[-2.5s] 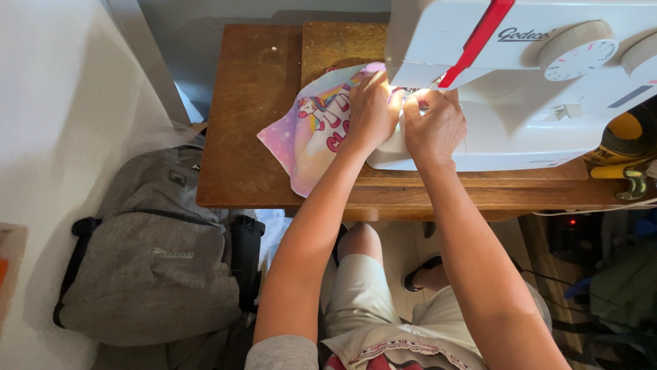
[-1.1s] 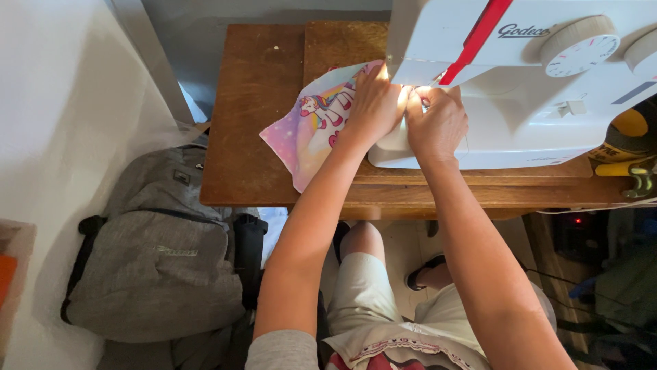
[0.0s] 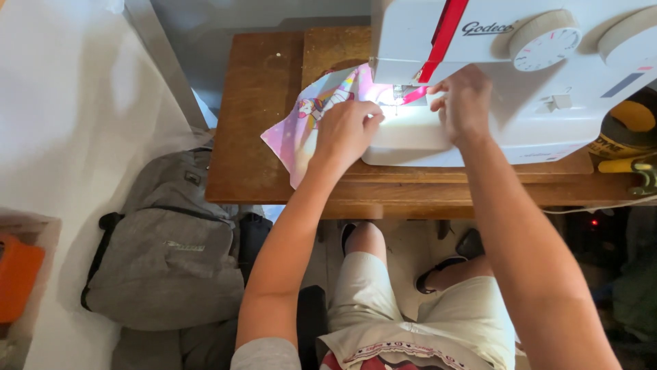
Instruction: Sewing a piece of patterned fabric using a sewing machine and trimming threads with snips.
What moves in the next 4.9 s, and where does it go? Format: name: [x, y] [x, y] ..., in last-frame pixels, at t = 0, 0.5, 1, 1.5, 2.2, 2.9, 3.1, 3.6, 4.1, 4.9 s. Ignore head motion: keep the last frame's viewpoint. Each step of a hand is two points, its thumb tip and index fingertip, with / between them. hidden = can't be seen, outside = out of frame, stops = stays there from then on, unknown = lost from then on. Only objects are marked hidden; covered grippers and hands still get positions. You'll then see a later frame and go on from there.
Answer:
left hand: [377, 120]/[382, 120] [389, 122]/[393, 123] [380, 106]/[378, 107] [363, 63]/[362, 70] [405, 118]/[402, 106] [403, 122]/[394, 118] [391, 107]/[380, 109] [389, 115]/[386, 114] [392, 113]/[391, 118] [390, 114]/[385, 107]
right hand: [448, 76]/[443, 74] [438, 57]/[434, 53] [419, 105]/[410, 101] [423, 115]/[409, 111] [421, 99]/[425, 109] [436, 91]/[433, 99] [424, 96]/[428, 109] [421, 114]/[407, 105] [418, 111]/[409, 108] [421, 109]/[406, 97]

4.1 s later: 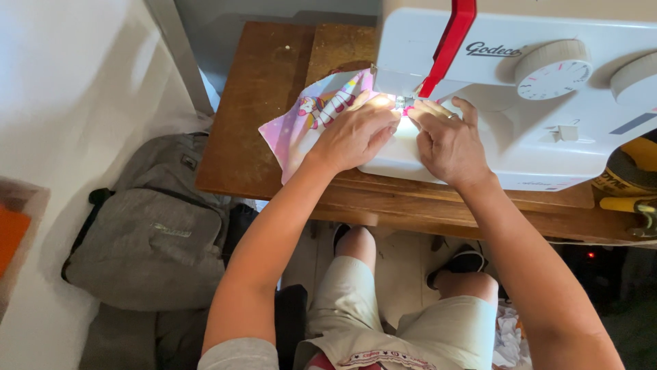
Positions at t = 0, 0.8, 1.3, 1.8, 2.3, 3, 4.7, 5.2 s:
pink unicorn-print fabric with ribbon loop: [314, 117] [313, 117] [314, 115] [311, 115] [312, 114] [317, 113] [296, 118] [291, 111]
left hand: [394, 127]/[392, 131] [392, 128]/[388, 119] [391, 128]/[387, 117] [394, 122]/[389, 111] [384, 116]/[381, 118] [383, 111]/[392, 103] [374, 87]/[374, 92] [372, 96]/[370, 87]
right hand: [422, 126]/[414, 122] [426, 125]/[412, 110] [479, 154]/[476, 144] [525, 167]/[546, 157] [393, 119]/[410, 114] [396, 136]/[402, 133] [539, 219]/[509, 202] [440, 47]/[429, 43]

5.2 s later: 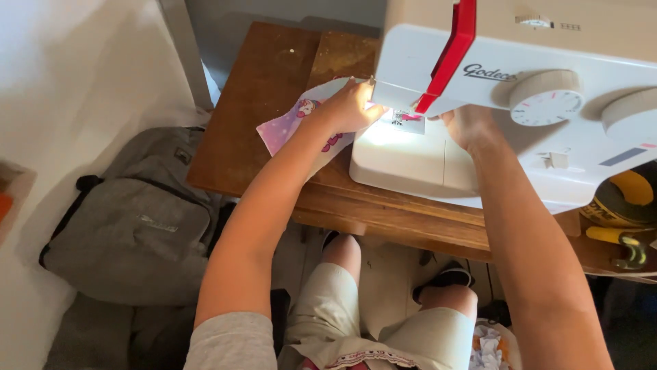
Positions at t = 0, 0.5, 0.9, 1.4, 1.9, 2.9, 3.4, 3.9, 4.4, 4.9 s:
pink unicorn-print fabric with ribbon loop: [303, 118] [321, 124] [307, 107] [312, 110] [311, 108] [318, 109] stops
left hand: [384, 110]/[383, 102] [387, 114]/[386, 88] [383, 109]/[390, 101] [371, 116]/[373, 121] [371, 119]/[387, 117] [375, 123]/[391, 120] [378, 123]/[391, 124] [378, 123]/[390, 128] [384, 125]/[391, 127] [384, 124]/[387, 130]
right hand: [456, 70]/[445, 64] [467, 72]/[470, 62] [451, 121]/[448, 119] [504, 186]/[541, 162] [503, 183]/[540, 162] [503, 181]/[541, 161] [504, 183]/[542, 163] [507, 180]/[553, 160] [419, 124]/[424, 129] [426, 117]/[431, 121]

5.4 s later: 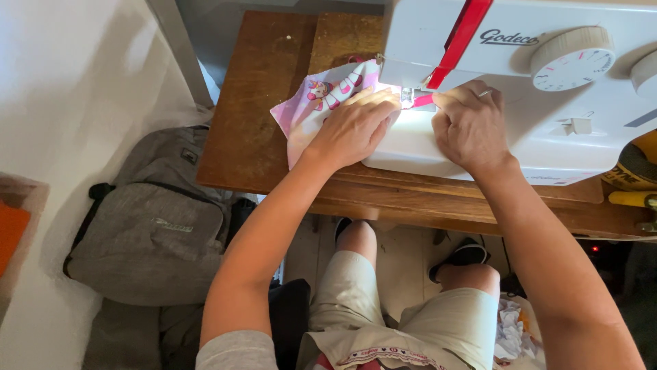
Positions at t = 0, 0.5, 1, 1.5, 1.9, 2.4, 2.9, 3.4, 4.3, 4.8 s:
left hand: [392, 115]/[396, 116] [396, 110]/[393, 116] [395, 108]/[389, 104] [373, 91]/[371, 96] [382, 88]/[371, 91] [390, 89]/[381, 94] [379, 102]/[386, 109] [381, 110]/[367, 124] [363, 107]/[376, 118] [386, 106]/[389, 112]
right hand: [445, 109]/[434, 100] [445, 104]/[440, 100] [441, 106]/[445, 101] [550, 154]/[580, 132] [543, 155]/[589, 129] [531, 158]/[562, 135] stops

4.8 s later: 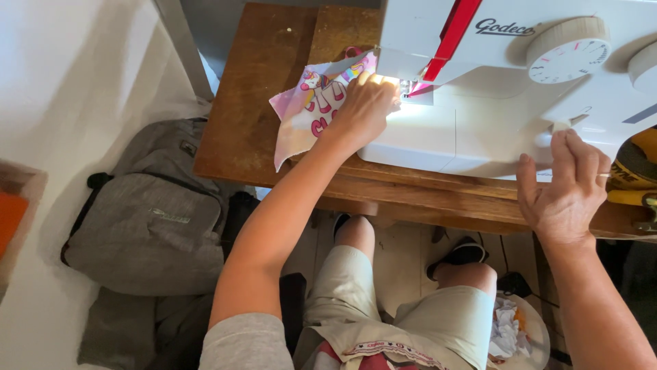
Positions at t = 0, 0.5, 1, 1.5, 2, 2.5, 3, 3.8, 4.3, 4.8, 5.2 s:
pink unicorn-print fabric with ribbon loop: [318, 103] [309, 94] [314, 93] [314, 95] [312, 99] [313, 100] [324, 119] [322, 112] [318, 114] [309, 117] [310, 133]
thread snips on a cord: hidden hidden hidden hidden hidden hidden hidden hidden [444, 171] [384, 111] [438, 164]
left hand: [384, 101]/[386, 107] [379, 70]/[379, 64] [392, 67]/[400, 45] [390, 65]/[386, 45] [371, 57]/[373, 67] [364, 58]/[368, 55] [356, 86]/[348, 87] [365, 82]/[364, 66] [370, 95]/[372, 66] [362, 100]/[363, 79] [389, 150]/[392, 130]
right hand: [529, 154]/[556, 133] [437, 162]/[448, 142] [451, 206]/[456, 195] [452, 188]/[459, 175] [471, 86]/[471, 78] [474, 38]/[455, 51] [495, 49]/[500, 44] unknown

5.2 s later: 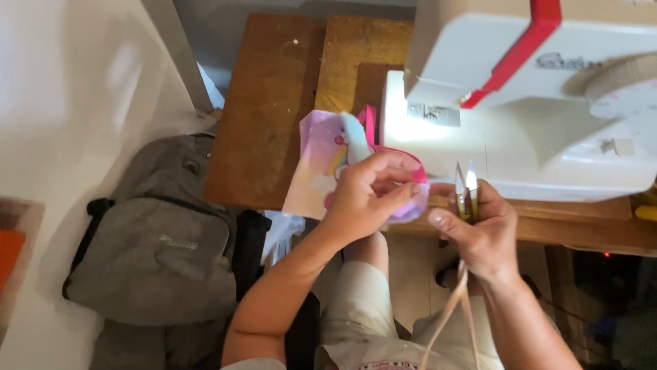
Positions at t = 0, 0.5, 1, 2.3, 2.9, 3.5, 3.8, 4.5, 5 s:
pink unicorn-print fabric with ribbon loop: [331, 166] [472, 290] outside outside outside outside outside outside outside
thread snips on a cord: [467, 195] [524, 279] outside outside outside outside outside outside outside
left hand: [418, 185]/[420, 163] [490, 250]/[495, 240] outside outside outside outside outside outside outside
right hand: [426, 207]/[446, 204] [486, 278]/[500, 279] outside outside outside outside outside [656, 350]/outside outside

